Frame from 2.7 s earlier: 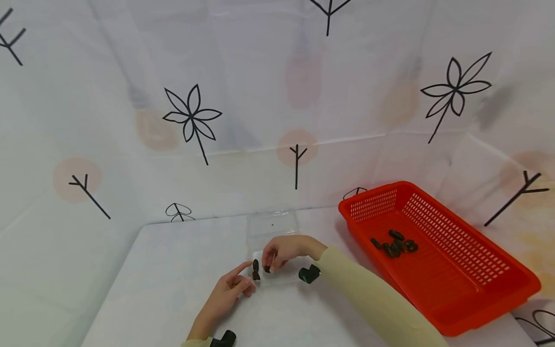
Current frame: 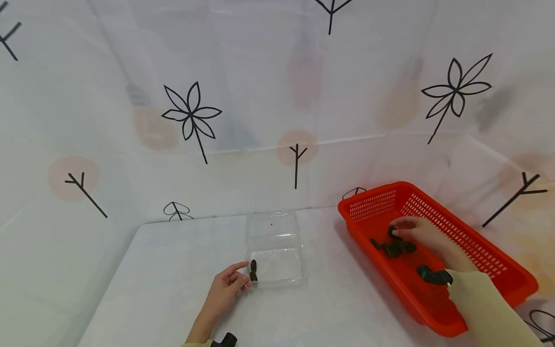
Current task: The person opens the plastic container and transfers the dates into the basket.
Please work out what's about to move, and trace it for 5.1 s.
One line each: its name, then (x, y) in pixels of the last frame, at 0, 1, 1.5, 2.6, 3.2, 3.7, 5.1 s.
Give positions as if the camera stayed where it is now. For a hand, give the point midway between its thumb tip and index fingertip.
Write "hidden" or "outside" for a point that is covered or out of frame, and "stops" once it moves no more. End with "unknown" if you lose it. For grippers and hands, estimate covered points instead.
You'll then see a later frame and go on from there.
dark oval date: (253, 277) (253, 277) (253, 277) (253, 277) (253, 277) (256, 278) (278, 260)
right hand: (401, 229) (404, 227) (386, 218) (297, 240) (270, 268) (265, 275) (285, 262)

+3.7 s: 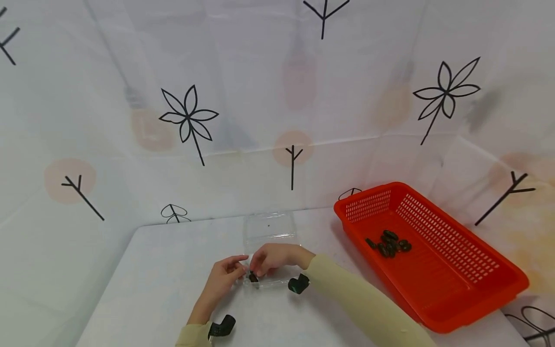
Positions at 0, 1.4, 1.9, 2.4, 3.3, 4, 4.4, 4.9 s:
dark oval date: (253, 279) (275, 261) (322, 239) (369, 232) (401, 246) (404, 260) stops
right hand: (262, 276) (282, 262) (330, 241) (378, 233) (402, 237) (398, 225) (370, 217) (321, 230)

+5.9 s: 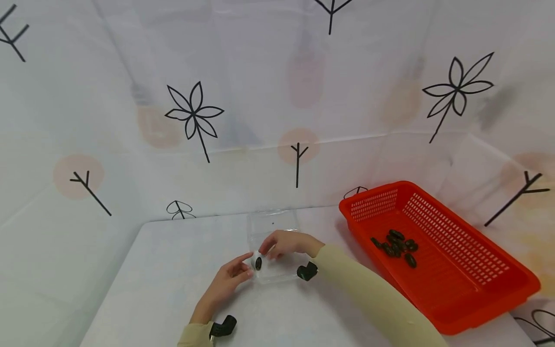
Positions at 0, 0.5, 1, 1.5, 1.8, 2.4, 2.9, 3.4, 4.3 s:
dark oval date: (258, 263) (262, 277) (264, 277) (264, 274) (266, 265) (290, 244) (336, 225) (396, 227) (402, 232)
right hand: (272, 258) (268, 276) (273, 280) (271, 276) (273, 267) (297, 244) (344, 225) (404, 226) (410, 231)

